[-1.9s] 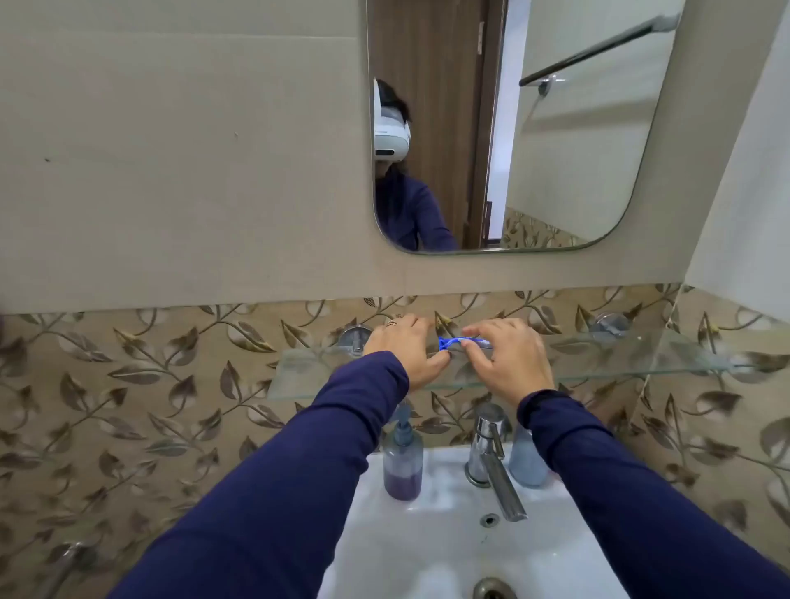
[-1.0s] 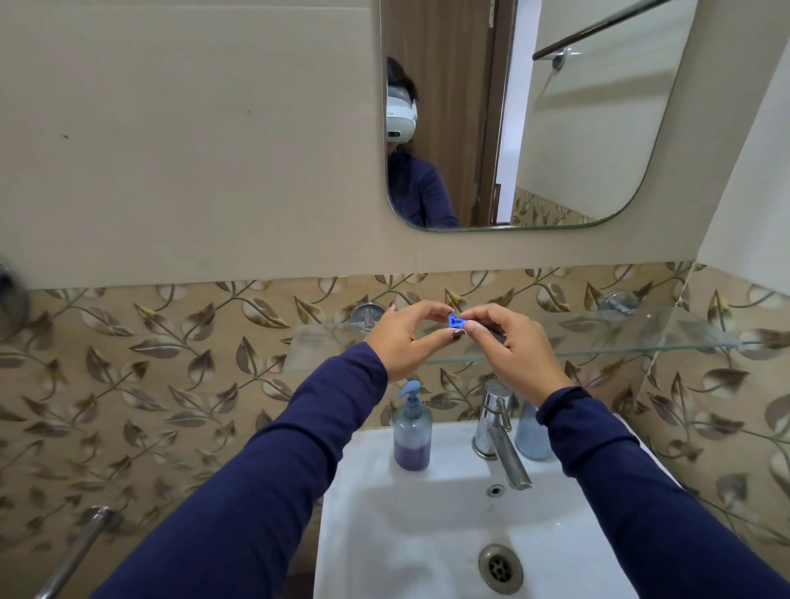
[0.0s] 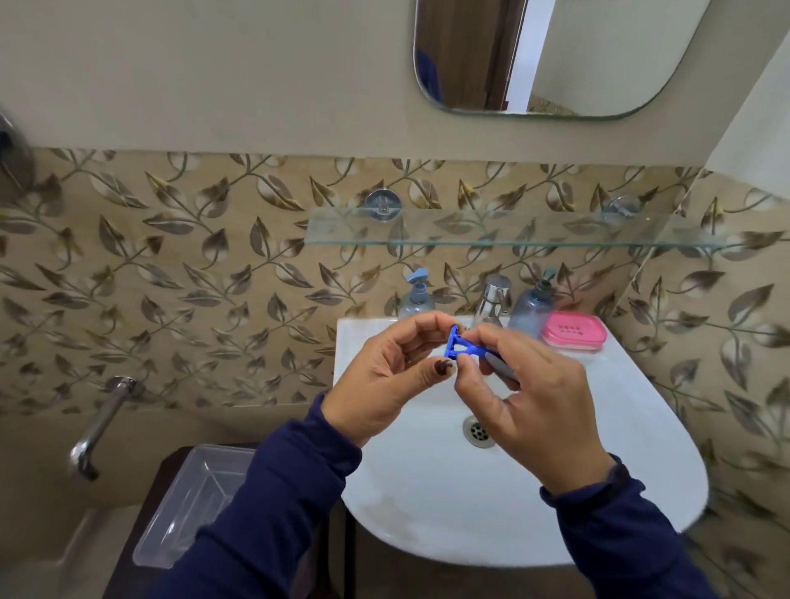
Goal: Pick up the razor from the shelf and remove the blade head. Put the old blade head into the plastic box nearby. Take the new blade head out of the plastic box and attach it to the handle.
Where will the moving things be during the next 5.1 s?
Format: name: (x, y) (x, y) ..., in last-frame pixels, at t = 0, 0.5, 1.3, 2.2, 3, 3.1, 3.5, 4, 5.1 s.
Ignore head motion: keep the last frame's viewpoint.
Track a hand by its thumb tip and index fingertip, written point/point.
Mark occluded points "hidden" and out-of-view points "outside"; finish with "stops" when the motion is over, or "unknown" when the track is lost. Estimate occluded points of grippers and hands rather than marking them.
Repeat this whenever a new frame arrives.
blue razor handle: (486, 356) (513, 389) (354, 376) (253, 492) (262, 485) (259, 485) (255, 446) (382, 353) (567, 374)
old blue razor blade head: (452, 342) (465, 374) (322, 384) (206, 520) hidden hidden hidden (214, 514) (214, 514)
new blue razor blade head: hidden (240, 508) (240, 508) (240, 508) (240, 505) (238, 503) (244, 443) (355, 359) (534, 353)
left hand: (454, 366)/(459, 334) (466, 385)/(477, 359) (326, 402)/(342, 377) (213, 524)/(201, 503) (240, 506)/(238, 497) (240, 503)/(236, 496) (256, 450)/(251, 434) (381, 370)/(375, 345) (527, 352)/(535, 349)
right hand: (465, 355)/(463, 341) (487, 382)/(472, 373) (355, 382)/(343, 377) (250, 485)/(241, 486) (262, 487)/(254, 484) (259, 487)/(251, 484) (256, 447)/(246, 444) (392, 359)/(387, 353) (547, 363)/(543, 352)

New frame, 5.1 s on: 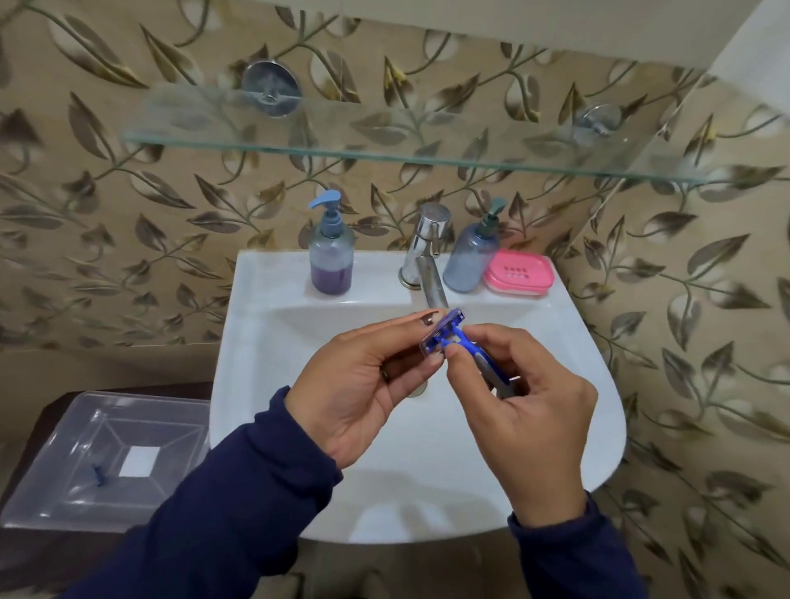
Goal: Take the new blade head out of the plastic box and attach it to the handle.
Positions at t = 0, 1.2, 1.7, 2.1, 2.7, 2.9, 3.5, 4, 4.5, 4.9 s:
blue razor handle: (481, 362) (466, 337) (459, 325) (448, 316) (450, 312) (456, 310) (459, 311) (446, 317) (428, 304) (436, 310)
new blue razor blade head: (442, 331) (428, 313) (425, 307) (422, 304) (424, 299) (425, 298) (425, 299) (411, 297) (403, 294) (402, 296)
left hand: (433, 328)/(448, 320) (422, 316)/(432, 308) (422, 305)/(436, 294) (421, 302)/(435, 294) (421, 299)/(435, 291) (420, 296)/(434, 290) (423, 301)/(433, 295) (409, 297)/(420, 290) (400, 296)/(412, 286) (400, 300)/(412, 291)
right hand: (458, 345)/(456, 328) (437, 317)/(444, 321) (433, 311)/(439, 306) (430, 310)/(439, 308) (429, 305)/(438, 305) (429, 303)/(438, 299) (432, 304)/(434, 301) (422, 311)/(412, 291) (419, 306)/(414, 304) (415, 310)/(415, 306)

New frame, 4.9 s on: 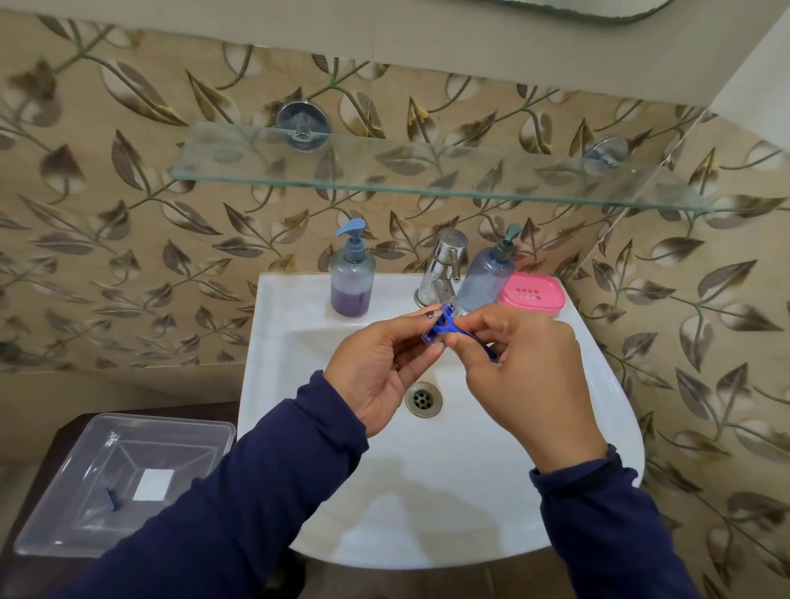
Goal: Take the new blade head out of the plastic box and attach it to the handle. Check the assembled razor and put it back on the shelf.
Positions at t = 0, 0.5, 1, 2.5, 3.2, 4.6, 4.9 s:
blue razor handle: (470, 337) (468, 341) (468, 329) (471, 368) (457, 348) (449, 335) (464, 329)
new blue razor blade head: (438, 324) (436, 327) (442, 318) (496, 315) (471, 308) (455, 247) (466, 244)
left hand: (434, 327)/(446, 319) (431, 327)/(441, 320) (450, 333)/(465, 296) (391, 287)/(430, 273) (386, 275)/(425, 270) (392, 268)/(433, 266) (391, 274)/(434, 270)
right hand: (450, 337)/(450, 333) (448, 335)/(448, 336) (454, 332)/(451, 325) (494, 328)/(459, 324) (475, 316)/(447, 298) (454, 265)/(420, 268) (464, 255)/(439, 266)

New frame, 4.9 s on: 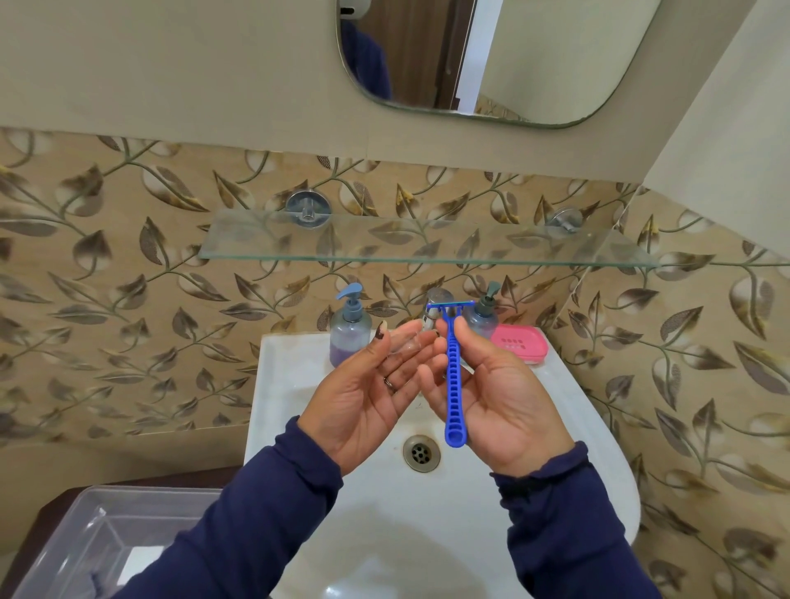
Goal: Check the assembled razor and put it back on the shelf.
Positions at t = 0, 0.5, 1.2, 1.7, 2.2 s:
blue razor handle: (454, 377) (437, 339) (447, 357) (434, 345) (421, 225)
new blue razor blade head: (451, 305) (416, 332) (402, 334) (399, 322) (390, 221)
left hand: (390, 333)/(426, 327) (397, 335)/(417, 312) (417, 355)/(427, 312) (394, 332)/(397, 296) (337, 201)/(334, 166)
right hand: (450, 314)/(430, 324) (430, 344)/(421, 329) (423, 342)/(422, 328) (412, 332)/(412, 316) (399, 220)/(399, 213)

